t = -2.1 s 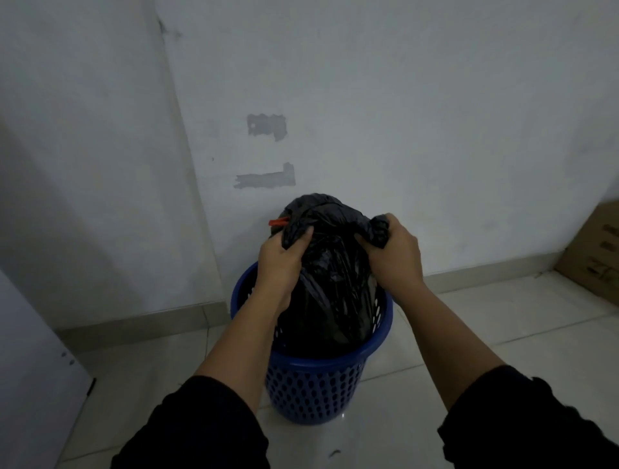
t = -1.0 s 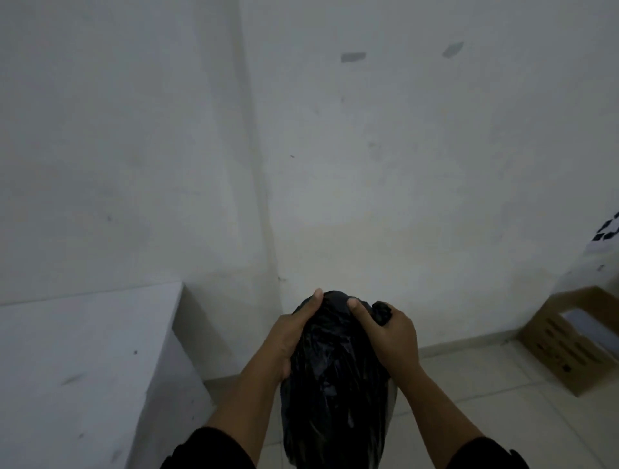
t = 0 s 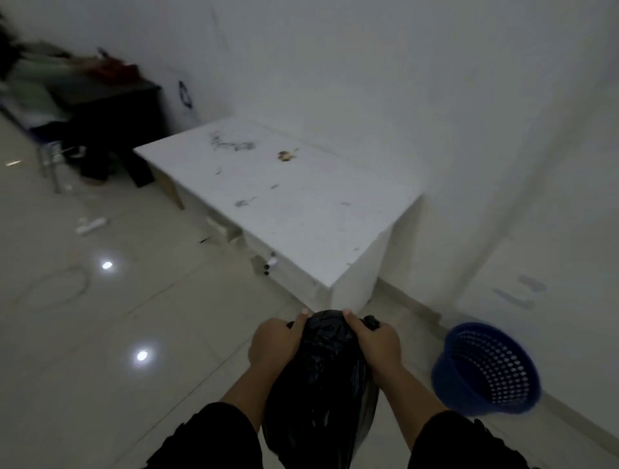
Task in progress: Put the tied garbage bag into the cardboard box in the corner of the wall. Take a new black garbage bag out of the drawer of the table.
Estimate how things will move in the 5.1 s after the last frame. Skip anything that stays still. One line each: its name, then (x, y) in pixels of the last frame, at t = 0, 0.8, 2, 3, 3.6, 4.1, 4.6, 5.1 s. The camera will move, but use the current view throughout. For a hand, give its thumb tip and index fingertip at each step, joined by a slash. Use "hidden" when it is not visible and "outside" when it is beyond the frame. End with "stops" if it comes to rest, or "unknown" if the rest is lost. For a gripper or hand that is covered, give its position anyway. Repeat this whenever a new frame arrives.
full black garbage bag: (319, 392) (153, 332) (119, 217) (144, 164) (164, 160) (180, 169) (183, 176) (183, 176)
left hand: (305, 310)/(288, 346) (89, 256)/(65, 282) (78, 148)/(65, 160) (112, 106)/(101, 112) (141, 106)/(134, 109) (156, 116)/(156, 122) (157, 120)/(157, 124) (150, 105)/(150, 109)
right hand: (343, 310)/(354, 341) (117, 245)/(135, 265) (89, 143)/(102, 158) (120, 103)/(124, 110) (148, 104)/(151, 113) (162, 125)/(163, 132) (164, 128)/(164, 131) (155, 111)/(155, 113)

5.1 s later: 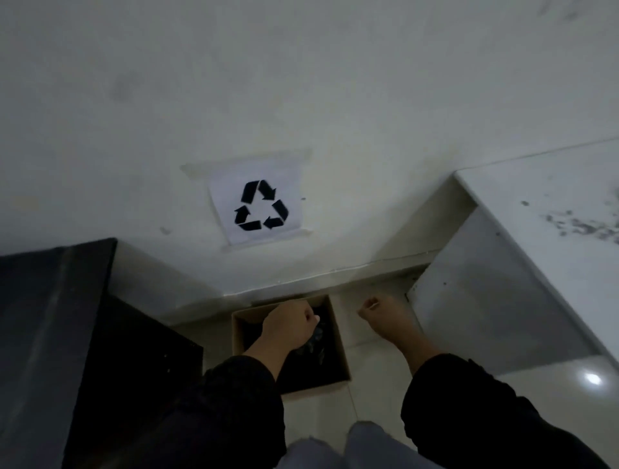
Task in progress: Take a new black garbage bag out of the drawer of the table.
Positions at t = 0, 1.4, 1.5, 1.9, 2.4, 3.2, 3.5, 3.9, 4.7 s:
left hand: (318, 312)/(311, 318) outside outside outside outside outside outside outside outside
right hand: (357, 309)/(364, 312) outside outside outside outside outside outside outside outside

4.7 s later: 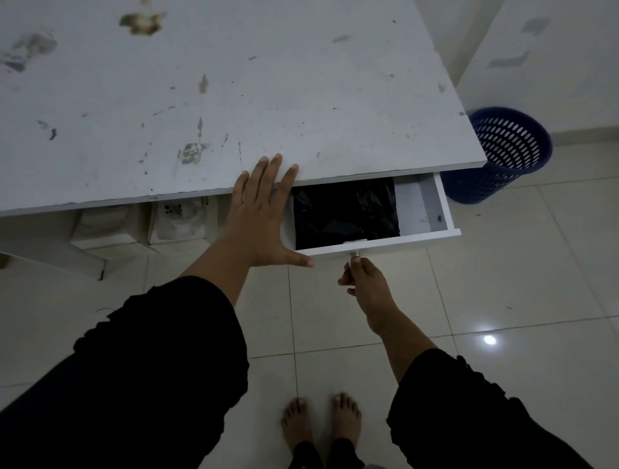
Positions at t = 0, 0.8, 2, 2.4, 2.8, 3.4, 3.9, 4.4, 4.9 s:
new empty black garbage bag: (345, 213) (338, 216) (361, 272) (346, 305) (338, 289) (329, 256) (332, 226) (329, 252) (361, 254)
white table drawer: (369, 215) (374, 212) (374, 212) (374, 212) (369, 211) (369, 194) (380, 177) (376, 186) (376, 186)
left hand: (316, 260)/(290, 167) (318, 264)/(287, 171) (333, 245)/(296, 176) (336, 282)/(300, 188) (329, 265)/(288, 189) (315, 226)/(275, 166) (307, 202)/(272, 147) (314, 219)/(279, 151) (346, 213)/(322, 201)
right hand: (356, 256)/(343, 271) (362, 201)/(394, 201) (396, 272)/(397, 258) (381, 273)/(388, 268) (378, 249)/(382, 254) (373, 224)/(376, 227) (365, 192)/(373, 183) (359, 219)/(361, 210) (402, 215)/(394, 211)

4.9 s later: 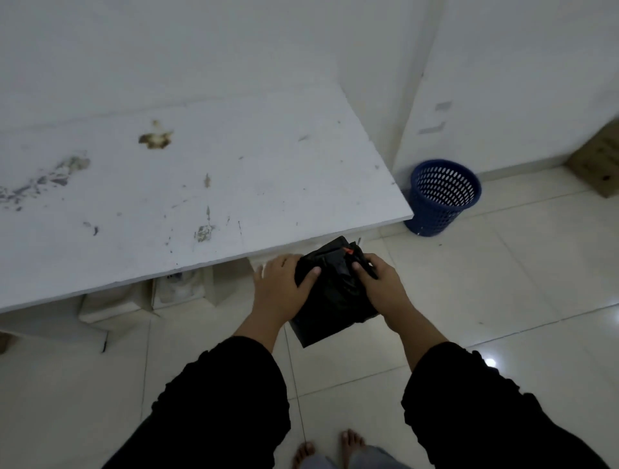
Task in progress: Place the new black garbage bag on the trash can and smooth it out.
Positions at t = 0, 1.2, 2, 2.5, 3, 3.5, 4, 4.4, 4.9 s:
new empty black garbage bag: (332, 292) (559, 223) (544, 135) (547, 111) (536, 98) (509, 97) (503, 103) (508, 100) (504, 125)
left hand: (318, 266)/(302, 259) (540, 200)/(538, 209) (521, 105)/(527, 111) (508, 74)/(506, 84) (501, 58)/(500, 74) (476, 63)/(479, 76) (494, 63)/(490, 82) (486, 70)/(471, 98) (463, 124)/(459, 138)
right hand: (355, 262)/(350, 260) (597, 212)/(607, 188) (585, 94)/(571, 110) (550, 82)/(557, 74) (545, 68)/(544, 67) (537, 94)/(531, 103) (512, 102)/(515, 114) (530, 75)/(521, 88) (525, 98)/(517, 107)

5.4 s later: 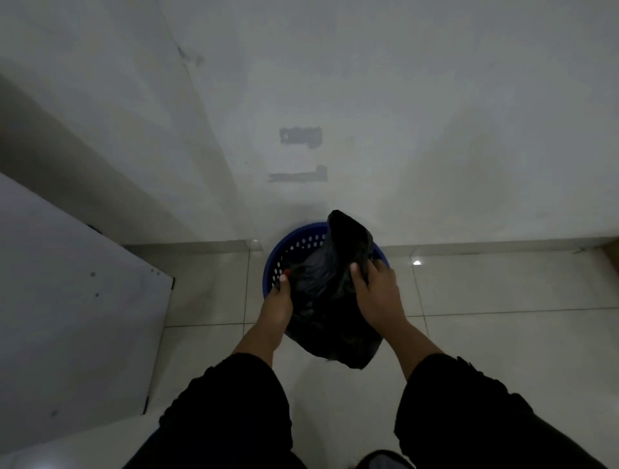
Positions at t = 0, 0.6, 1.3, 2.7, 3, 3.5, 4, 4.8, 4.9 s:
new empty black garbage bag: (331, 295) (329, 291) (329, 301) (329, 288) (329, 303) (332, 315) (333, 297) (325, 296) (321, 302)
blue perforated trash can: (314, 276) (314, 276) (314, 276) (314, 276) (330, 316) (330, 328) (329, 307) (322, 309) (322, 309)
left hand: (286, 268)/(288, 277) (294, 270)/(298, 259) (326, 261)/(327, 261) (283, 238)/(281, 243) (282, 242)/(282, 245) (298, 254)/(290, 269) (297, 255)/(279, 273) (283, 289)/(268, 280) (290, 289)/(270, 287)
right hand: (353, 263)/(353, 259) (352, 267)/(352, 266) (367, 259)/(378, 234) (367, 238)/(371, 241) (369, 240)/(371, 245) (375, 265)/(373, 264) (374, 252)/(376, 266) (359, 280)/(369, 266) (328, 308)/(331, 283)

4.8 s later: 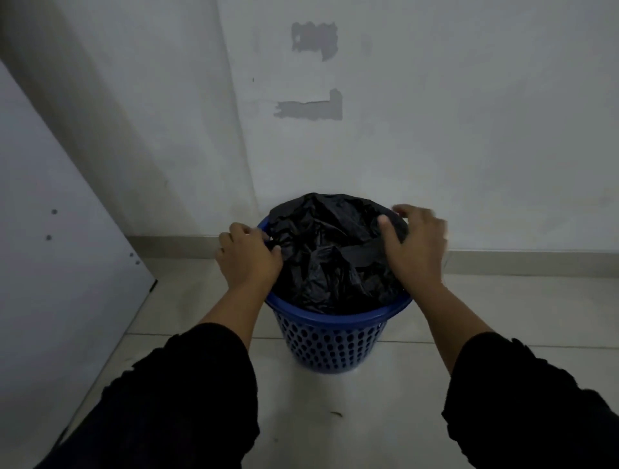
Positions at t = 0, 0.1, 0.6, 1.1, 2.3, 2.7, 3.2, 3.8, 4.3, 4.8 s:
new empty black garbage bag: (334, 253) (328, 255) (334, 254) (333, 263) (323, 273) (314, 272) (320, 278) (329, 294) (330, 321) (323, 326)
blue perforated trash can: (332, 309) (332, 309) (332, 309) (332, 309) (332, 309) (332, 309) (332, 309) (331, 314) (332, 340) (328, 345)
left hand: (280, 244)/(263, 235) (289, 245)/(264, 250) (303, 262)/(261, 251) (253, 231)/(257, 236) (235, 216)/(234, 238) (255, 228)/(266, 254) (235, 251)/(249, 243) (261, 201)/(256, 209) (297, 218)/(289, 228) (306, 227)/(292, 245)
right hand: (380, 216)/(393, 208) (337, 227)/(342, 216) (340, 301)/(350, 292) (370, 343)/(364, 336) (351, 370)/(332, 363) (307, 375)/(326, 358) (377, 221)/(385, 215) (393, 242)/(389, 222) (332, 243)/(347, 230) (320, 245)/(337, 241)

